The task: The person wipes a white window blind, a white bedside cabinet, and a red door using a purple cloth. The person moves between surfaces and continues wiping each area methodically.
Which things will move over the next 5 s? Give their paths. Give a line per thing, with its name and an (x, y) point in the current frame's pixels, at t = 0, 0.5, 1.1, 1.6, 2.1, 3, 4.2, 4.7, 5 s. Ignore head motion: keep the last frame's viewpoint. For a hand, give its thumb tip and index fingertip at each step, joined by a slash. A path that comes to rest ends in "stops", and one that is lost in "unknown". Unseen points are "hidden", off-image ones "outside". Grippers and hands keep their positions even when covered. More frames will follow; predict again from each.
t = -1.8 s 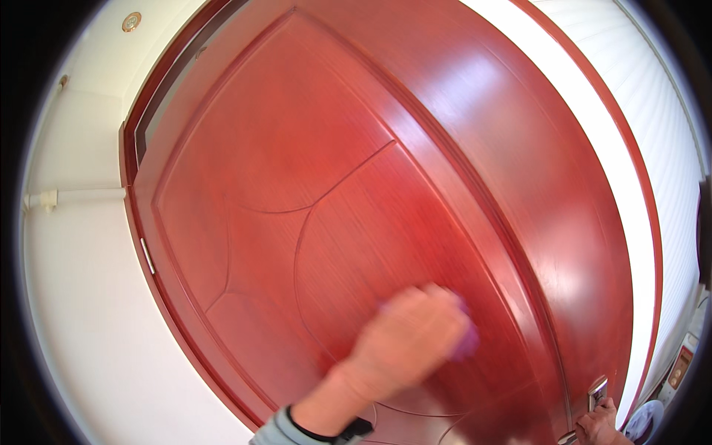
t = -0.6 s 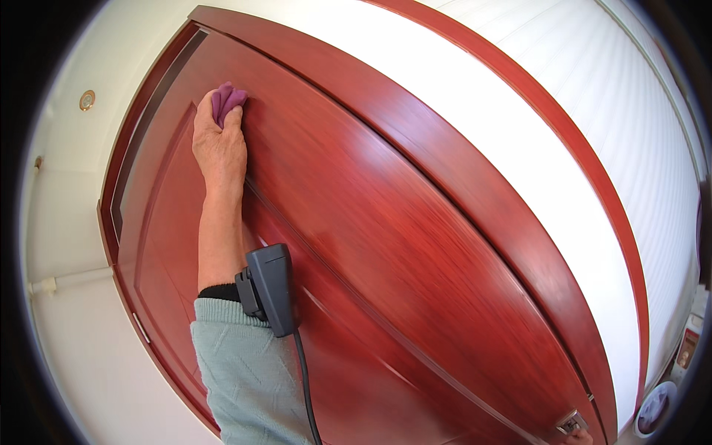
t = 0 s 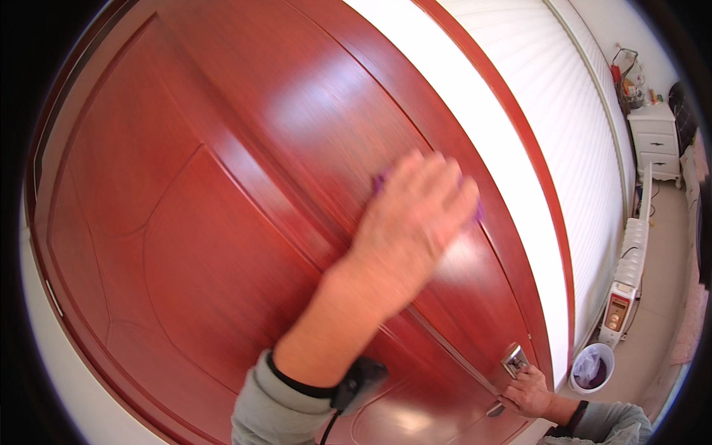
purple cloth: (432, 195) (343, 215) (498, 363) (512, 328) (402, 75) (522, 275) (565, 285) (478, 315) (491, 355)
left hand: (440, 213)/(461, 189) (325, 228)/(327, 196) (498, 372)/(509, 353) (526, 340)/(535, 317) (381, 85)/(399, 55) (530, 290)/(535, 267) (576, 296)/(577, 287) (482, 325)/(462, 311) (486, 362)/(492, 348)
right hand: (501, 398)/(508, 395) (503, 393)/(509, 392) (502, 401)/(503, 396) (508, 403)/(498, 396) (509, 410)/(499, 404) (515, 411)/(505, 406) (568, 402)/(562, 398) (598, 389)/(594, 387) (576, 443)/(572, 441)

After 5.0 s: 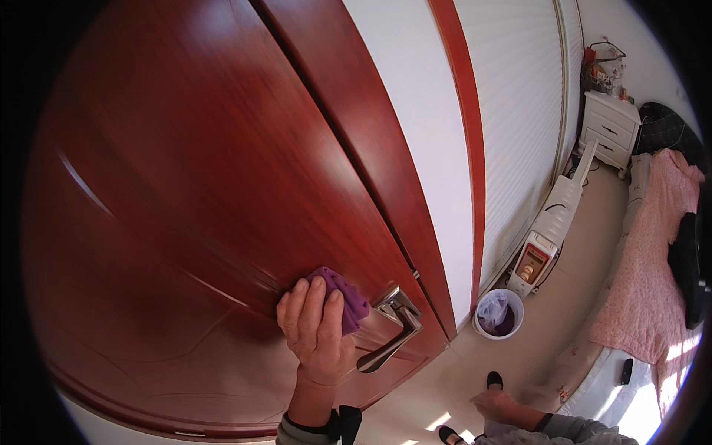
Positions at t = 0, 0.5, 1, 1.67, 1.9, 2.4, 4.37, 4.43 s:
purple cloth: (337, 299) (340, 331) (417, 407) (451, 413) (458, 414) (458, 425) (447, 407) (448, 406)
small wooden folding stool: hidden hidden outside outside outside outside (479, 428) (479, 428)
left hand: (331, 308)/(336, 290) (336, 343)/(334, 323) (417, 414)/(414, 397) (451, 418)/(453, 406) (457, 420)/(460, 408) (459, 430)/(459, 420) (450, 410)/(445, 402) (452, 410)/(446, 402)
right hand: (478, 406)/(472, 403) (475, 427)/(473, 423) outside outside outside outside outside outside

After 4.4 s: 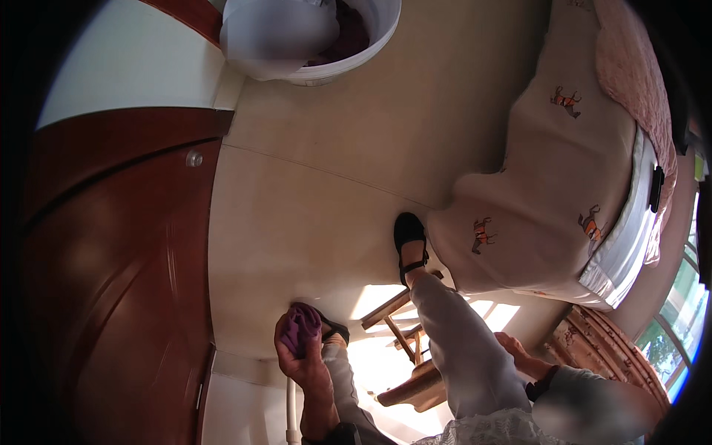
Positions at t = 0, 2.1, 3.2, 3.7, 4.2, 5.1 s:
purple cloth: (299, 327) outside (205, 433) (225, 428) hidden hidden
left hand: (315, 331)/(288, 315) outside (209, 435)/(180, 413) (235, 430)/(181, 399) (243, 400)/(210, 365) (241, 398)/(214, 384)
right hand: (490, 347)/(491, 338) outside (201, 443)/(183, 426) outside/(199, 423) unknown

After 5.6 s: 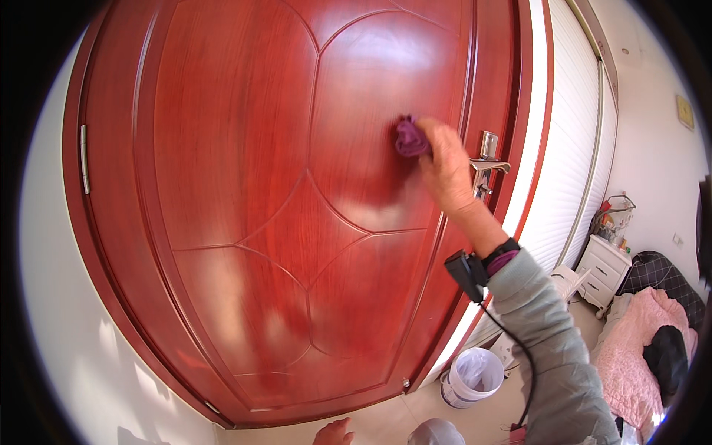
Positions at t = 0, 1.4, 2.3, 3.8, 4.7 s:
purple cloth: (411, 138) (464, 85) (210, 147) (231, 50) (156, 135)
left hand: (352, 435)/(347, 415) (349, 434)/(343, 416) (334, 432)/(328, 414) (325, 439)/(317, 419) (317, 441)/(310, 422)
right hand: (432, 156)/(421, 128) (466, 91)/(471, 77) (234, 148)/(211, 126) (247, 60)/(231, 42) (178, 144)/(154, 128)

